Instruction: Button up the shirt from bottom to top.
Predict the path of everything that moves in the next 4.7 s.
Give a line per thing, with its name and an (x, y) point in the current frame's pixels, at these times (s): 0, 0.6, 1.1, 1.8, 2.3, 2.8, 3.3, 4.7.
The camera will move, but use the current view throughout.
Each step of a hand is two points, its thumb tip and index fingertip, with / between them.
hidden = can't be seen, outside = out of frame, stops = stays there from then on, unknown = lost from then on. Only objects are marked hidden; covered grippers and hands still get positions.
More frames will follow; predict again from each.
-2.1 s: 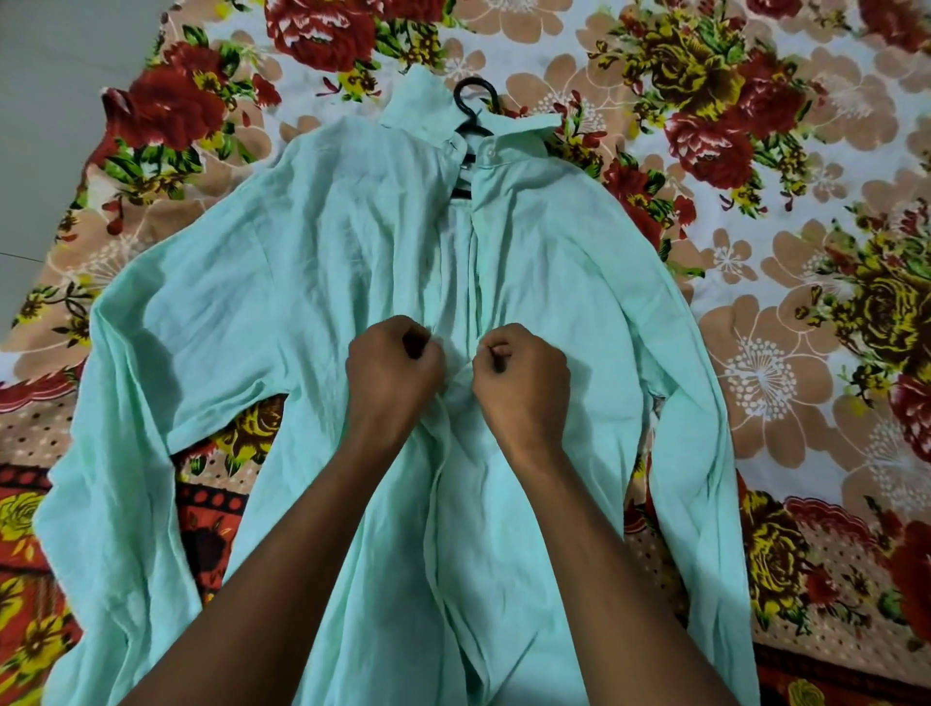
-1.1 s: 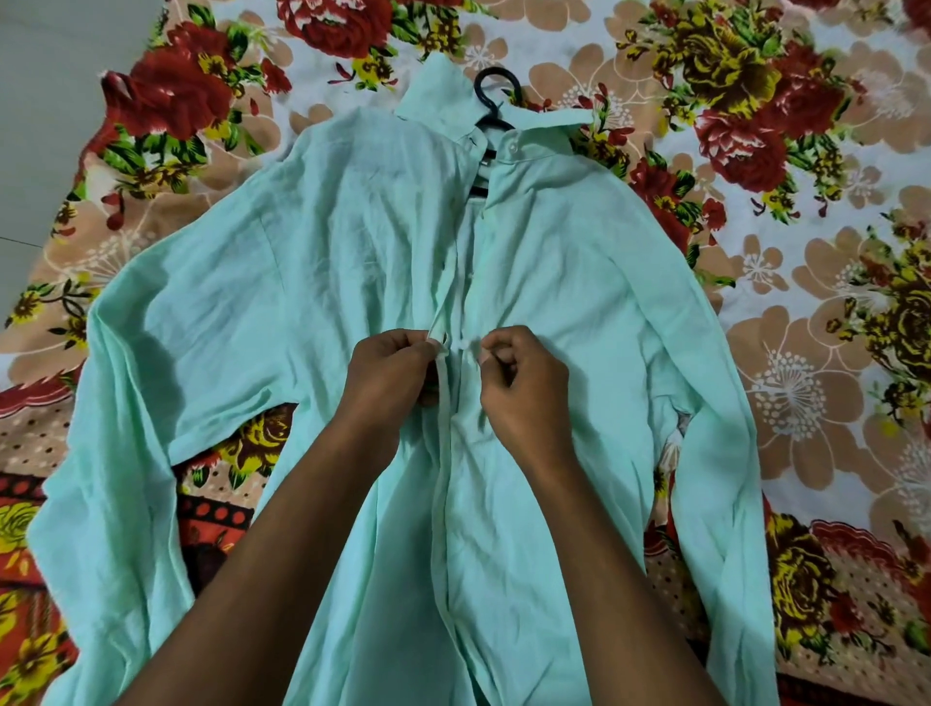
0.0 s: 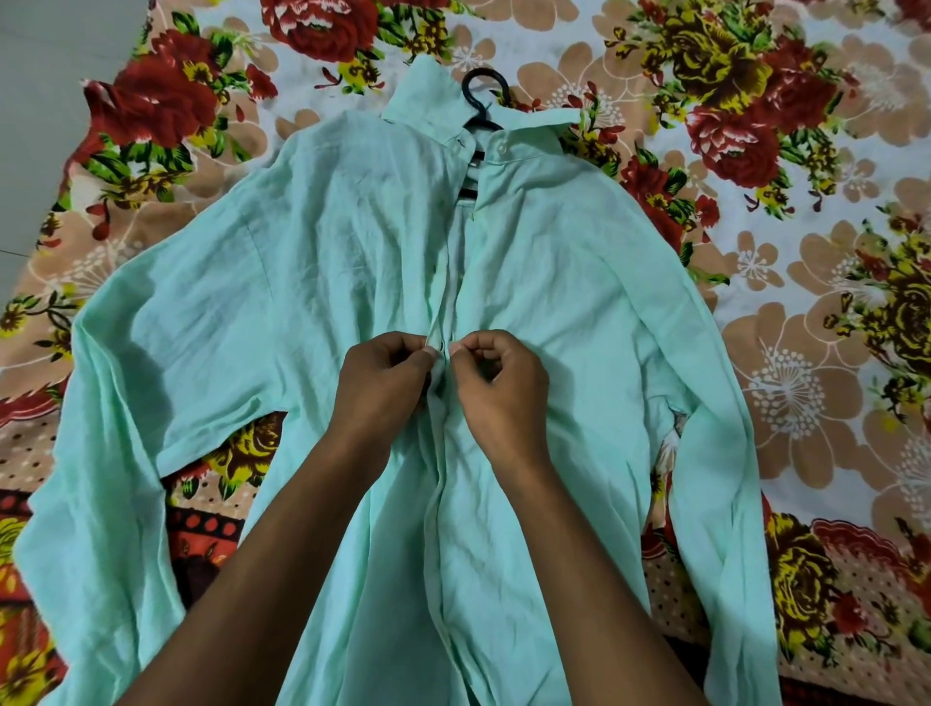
mint green button-up shirt: (444, 419) (447, 413) (447, 409) (448, 412) (449, 408) (450, 405) (451, 404) (448, 392)
left hand: (428, 350)/(435, 358) (436, 348)/(444, 353) (442, 354)/(446, 360) (434, 279)/(419, 290) (445, 275)/(451, 271) (427, 276)/(446, 276) (441, 280)/(446, 286) (452, 205)/(450, 202)
right hand: (460, 348)/(459, 349) (456, 345)/(450, 349) (458, 340)/(457, 354) (458, 271)/(470, 281) (461, 263)/(456, 273) (462, 263)/(455, 272) (460, 267)/(451, 286) (472, 204)/(467, 202)

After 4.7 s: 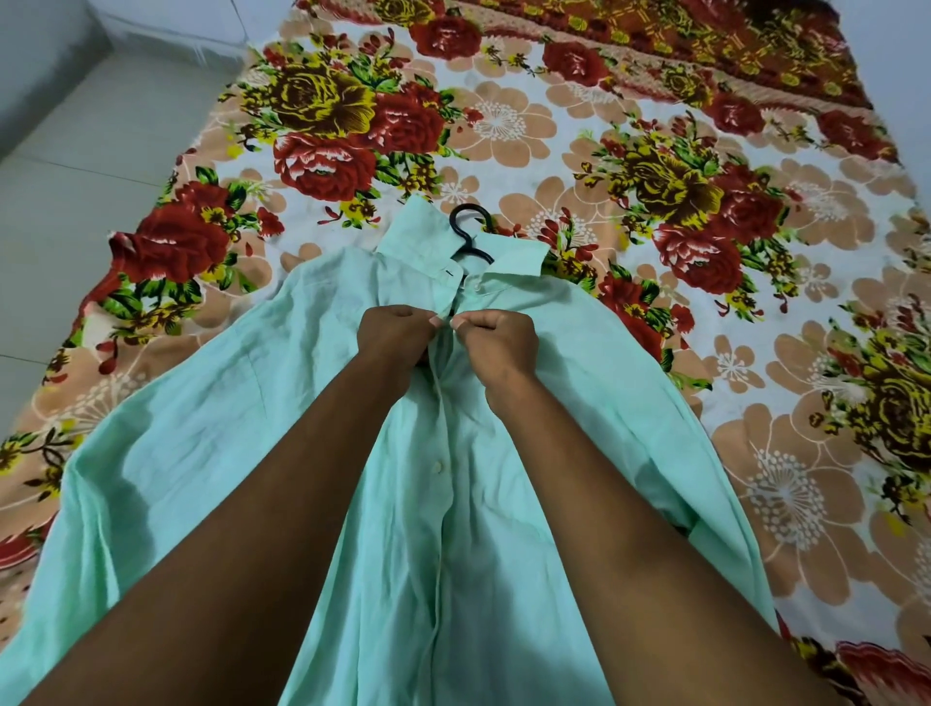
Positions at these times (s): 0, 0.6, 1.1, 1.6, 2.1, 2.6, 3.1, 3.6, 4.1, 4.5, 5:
left hand: (441, 325)/(439, 324) (441, 326)/(447, 325) (462, 336)/(453, 332) (450, 335)/(445, 334) (466, 293)/(453, 284) (444, 274)/(435, 287) (442, 286)/(445, 288) (443, 285)/(449, 283) (452, 299)/(457, 289) (448, 293)/(456, 289) (464, 284)/(456, 284)
right hand: (460, 323)/(456, 321) (451, 330)/(449, 328) (457, 325)/(453, 329) (455, 336)/(467, 335) (465, 282)/(481, 286) (479, 282)/(484, 287) (458, 283)/(473, 288) (462, 279)/(469, 283) (460, 282)/(466, 278) (460, 286)/(469, 279) (472, 281)/(474, 289)

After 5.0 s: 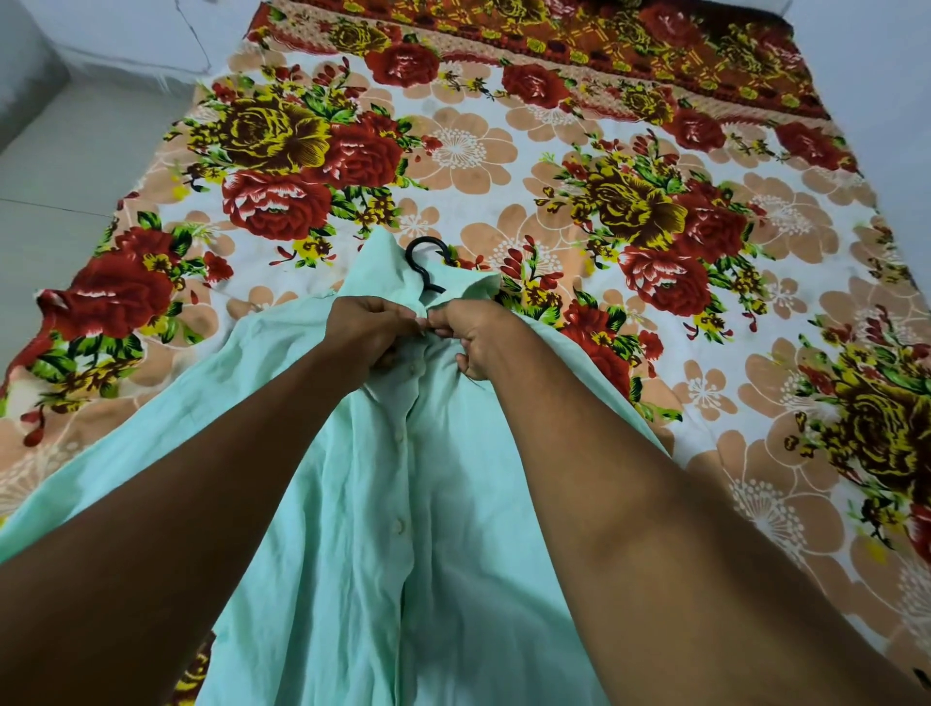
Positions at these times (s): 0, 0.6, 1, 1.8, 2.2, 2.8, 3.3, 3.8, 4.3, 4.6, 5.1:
mint green button-up shirt: (403, 568) (403, 567) (401, 568) (394, 685) outside outside outside outside outside outside outside
left hand: (423, 324)/(414, 324) (412, 332)/(412, 340) (416, 328)/(412, 327) outside outside outside outside outside outside outside outside
right hand: (433, 318)/(433, 328) (418, 333)/(427, 335) (435, 332)/(450, 331) outside/(61, 688) outside outside outside outside outside outside outside

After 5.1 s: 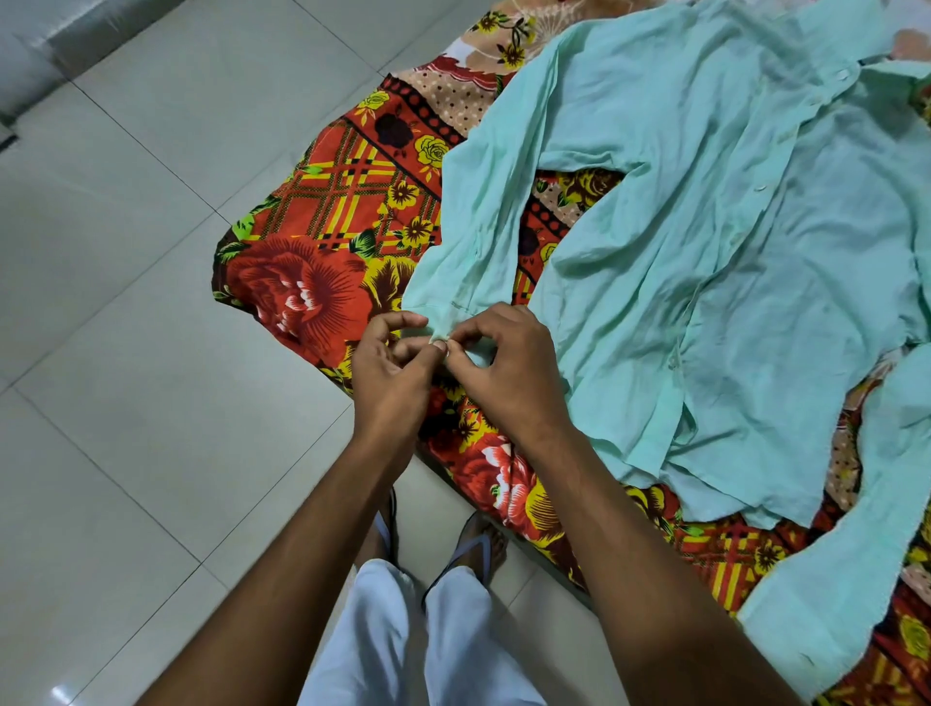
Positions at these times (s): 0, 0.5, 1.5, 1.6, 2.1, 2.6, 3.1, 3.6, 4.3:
mint green button-up shirt: (723, 262) (725, 264) (821, 302) (821, 302) (869, 354) (838, 354) (837, 364) (826, 357) (809, 343)
left hand: (438, 345)/(422, 324) (449, 343)/(424, 316) (836, 490)/(849, 456) (844, 535)/(861, 506) (796, 655)/(789, 638) (799, 640)/(784, 641) (796, 653)/(807, 661) (771, 648)/(797, 654) (793, 647)/(794, 660)
right hand: (449, 343)/(454, 341) (462, 340)/(465, 351) (831, 496)/(828, 474) (854, 544)/(850, 520) (820, 668)/(846, 658) (809, 664)/(821, 644) (815, 676)/(832, 671) (816, 684)/outside (807, 677)/outside

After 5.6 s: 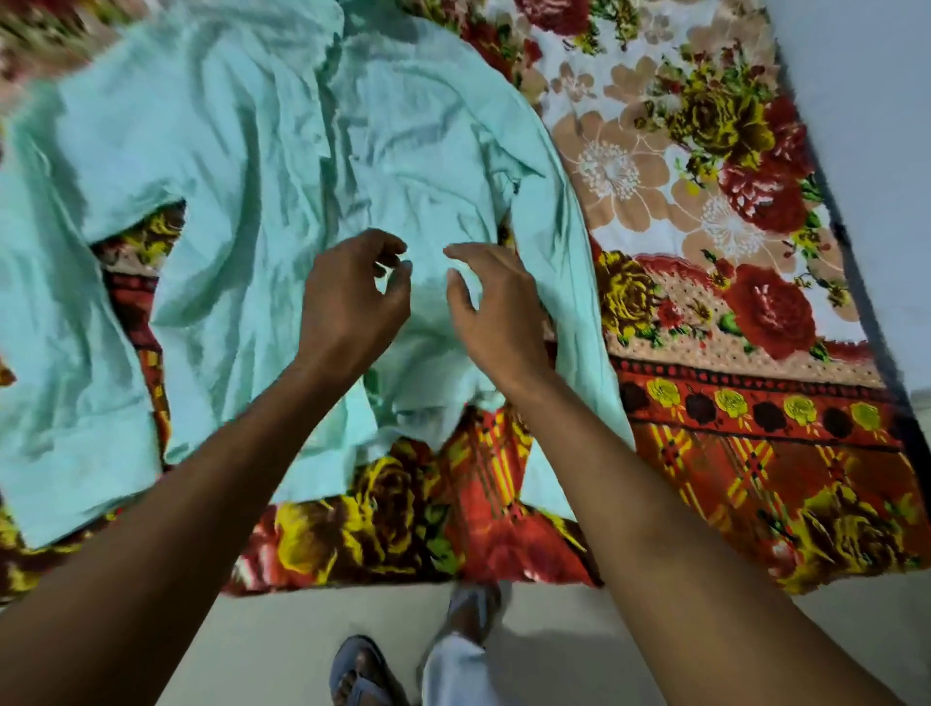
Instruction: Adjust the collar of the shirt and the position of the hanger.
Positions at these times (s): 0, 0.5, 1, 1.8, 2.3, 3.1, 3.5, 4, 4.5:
mint green button-up shirt: (327, 211) (327, 211) (333, 203) (332, 197) (330, 191) (320, 132) (323, 155) (326, 159) (328, 162)
black plastic hanger: hidden outside (350, 12) outside outside outside outside outside outside
left hand: (405, 263)/(402, 250) (336, 10)/outside (335, 44)/outside (333, 45)/(296, 6) (329, 48)/(293, 7) outside outside outside outside
right hand: (458, 272)/(451, 252) (362, 16)/(362, 17) outside outside (351, 10)/outside outside outside outside (356, 5)/outside

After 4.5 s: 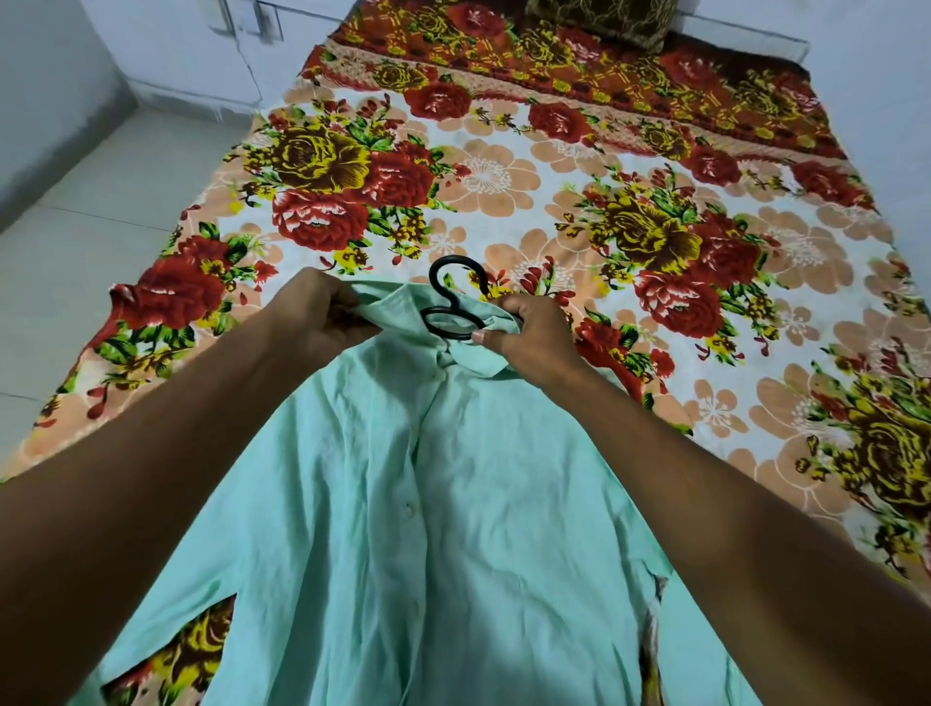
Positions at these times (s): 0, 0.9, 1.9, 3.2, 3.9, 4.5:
left hand: (351, 305)/(353, 295) (378, 313)/(379, 300) (361, 303)/(384, 303) (340, 307)/(369, 295) (367, 320)/(392, 314) (397, 327)/(393, 275)
right hand: (475, 337)/(485, 327) (475, 341)/(478, 325) (530, 321)/(509, 319) (549, 287)/(521, 315) (538, 293)/(517, 323) (490, 329)/(493, 320)

